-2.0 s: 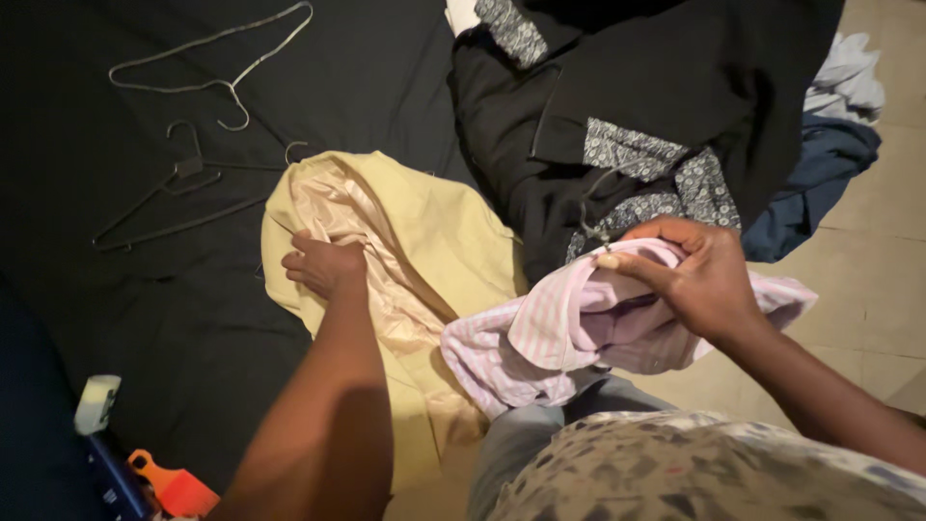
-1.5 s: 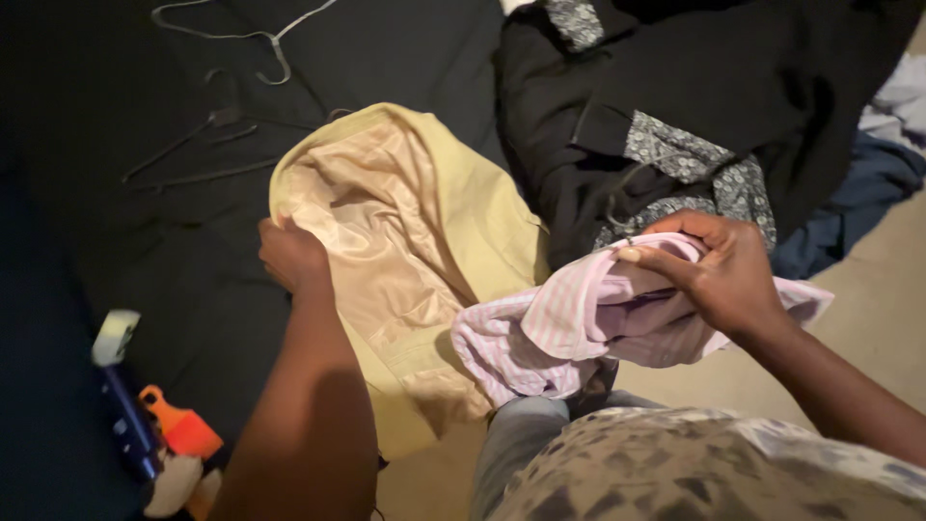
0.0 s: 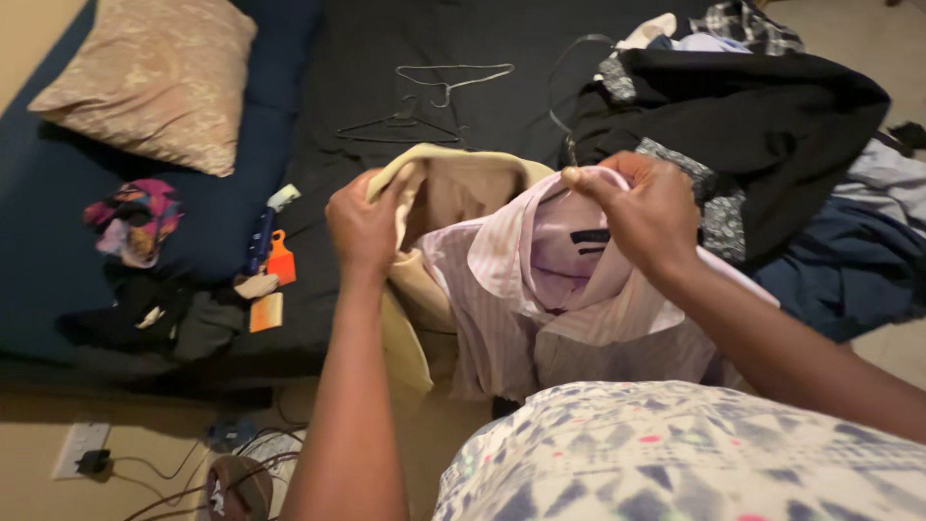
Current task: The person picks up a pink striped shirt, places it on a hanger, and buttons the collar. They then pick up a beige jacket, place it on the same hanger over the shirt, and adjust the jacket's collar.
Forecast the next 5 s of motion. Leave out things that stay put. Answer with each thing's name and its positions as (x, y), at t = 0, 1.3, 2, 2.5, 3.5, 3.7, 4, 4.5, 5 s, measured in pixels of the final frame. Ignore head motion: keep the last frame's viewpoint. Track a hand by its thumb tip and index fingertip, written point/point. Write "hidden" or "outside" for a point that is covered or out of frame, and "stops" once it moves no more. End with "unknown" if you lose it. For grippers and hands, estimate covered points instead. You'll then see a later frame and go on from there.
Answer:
pink striped shirt: (564, 282) (542, 237) (521, 254) (474, 270) (508, 297) (504, 289) (536, 276) (544, 292) (576, 360)
beige jacket: (441, 224) (402, 179) (325, 248) (365, 332) (383, 352) (392, 354) (348, 318) (355, 320) (462, 387)
black hanger with metal hook: (572, 152) (583, 90) (557, 112) (459, 141) (448, 214) (450, 211) (491, 220) (509, 244) (506, 290)
left hand: (404, 175)/(397, 173) (402, 264)/(421, 191) (412, 244)/(423, 180) (346, 208)/(363, 159) (464, 264)/(449, 227) (454, 258)/(447, 223) (486, 258)/(479, 225) (489, 272)/(491, 241) (522, 339)/(504, 302)
right hand: (572, 174)/(590, 186) (570, 106)/(575, 130) (542, 144)/(539, 160) (468, 170)/(474, 185) (514, 192)/(488, 234) (515, 252)/(516, 282) (474, 264)/(476, 266) (493, 276)/(499, 257) (666, 288)/(645, 256)

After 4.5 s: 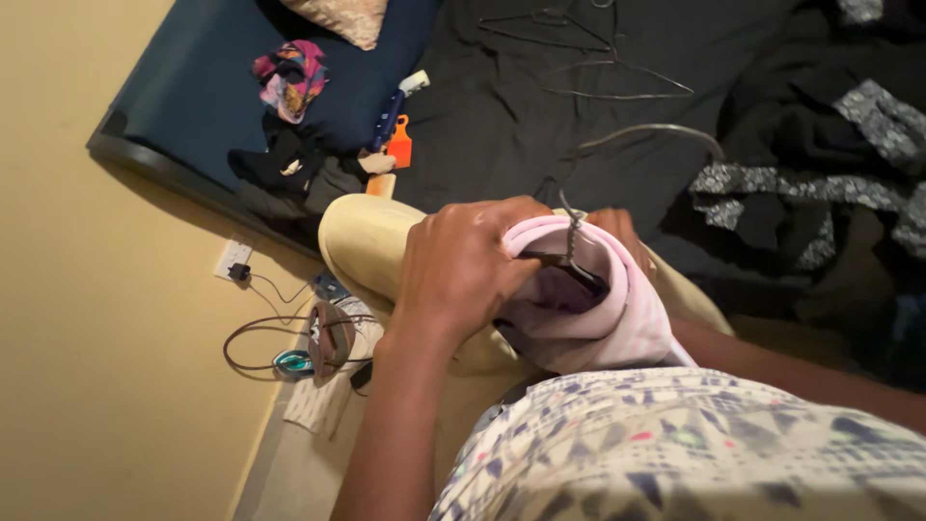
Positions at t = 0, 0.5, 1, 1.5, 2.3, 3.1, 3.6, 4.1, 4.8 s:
pink striped shirt: (596, 304) (603, 400) outside (728, 502) (674, 296) (682, 364) (720, 416) (706, 422) outside
beige jacket: (391, 260) (479, 364) (572, 432) (603, 479) (593, 406) (575, 425) (579, 477) outside outside
black hanger with metal hook: (573, 232) (546, 290) (724, 346) (694, 304) (588, 156) (712, 113) (786, 244) (811, 243) (903, 452)
left hand: (537, 259)/(551, 222) (545, 354)/(542, 300) (713, 401)/(705, 367) (704, 372)/(649, 349) (636, 169)/(540, 247) (777, 252)/(641, 224) (824, 376)/(689, 279) (818, 342)/(693, 288) (840, 461)/(774, 358)
right hand: (561, 245)/(577, 224) (779, 331)/(766, 284) outside outside (827, 477)/(881, 424) (837, 392)/(856, 384) outside (784, 487)/outside unknown

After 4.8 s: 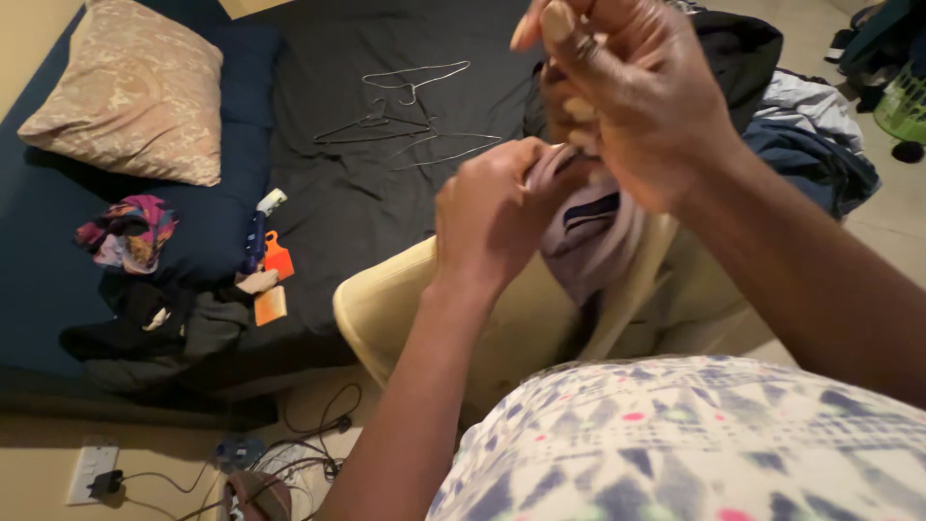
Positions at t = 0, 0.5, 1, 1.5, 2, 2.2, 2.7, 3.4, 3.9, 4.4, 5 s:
pink striped shirt: (586, 232) (587, 222) (599, 203) (607, 218) (646, 255) (651, 251) (660, 243) (647, 226) (656, 241) (670, 217) (646, 256)
beige jacket: (521, 311) (533, 298) (549, 302) (562, 307) (543, 257) (550, 263) (545, 258) (585, 311) (555, 287) (573, 253) (575, 298)
black hanger with metal hook: (579, 123) (594, 134) (635, 110) (658, 91) (689, 114) (696, 113) (712, 110) (705, 111) (670, 132) (665, 134) (658, 136)
left hand: (586, 172)/(552, 166) (541, 242)/(537, 168) (504, 198)/(496, 148) (499, 192)/(497, 195) (568, 286)/(555, 286) (578, 313)/(572, 317) (577, 293)/(594, 308) (590, 242)/(579, 243) (643, 251)/(629, 253) (604, 291)/(614, 314) (662, 206)/(654, 187)
right hand: (558, 18)/(544, 70) outside/(562, 33) outside/(644, 16) outside/(637, 13) (665, 44)/(644, 72) (676, 42)/(652, 70) (704, 34)/(674, 72) (723, 5)/(702, 38) (663, 57)/(643, 93) (679, 33)/(669, 67) (652, 61)/(628, 95)

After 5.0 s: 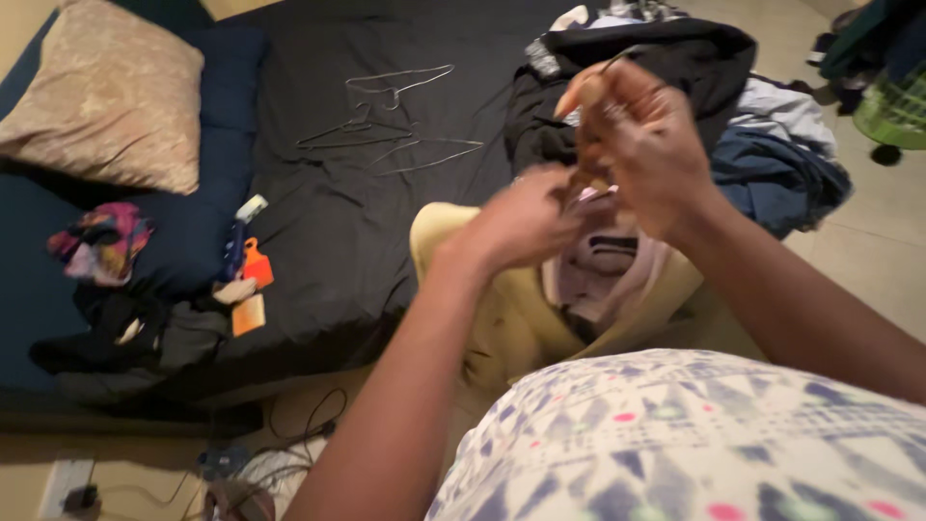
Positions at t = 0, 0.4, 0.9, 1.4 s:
pink striped shirt: (600, 268) (627, 278) (645, 277) (650, 284)
beige jacket: (535, 311) (588, 328) (579, 315) (572, 316)
black hanger with metal hook: (605, 152) (628, 189) (655, 226) (673, 227)
left hand: (614, 218)/(607, 198) (647, 221)/(618, 230) (678, 247)/(633, 248) (688, 252)/(643, 252)
right hand: (590, 83)/(572, 114) (750, 137)/(698, 126) (655, 203)/(690, 192) (695, 197)/(729, 204)

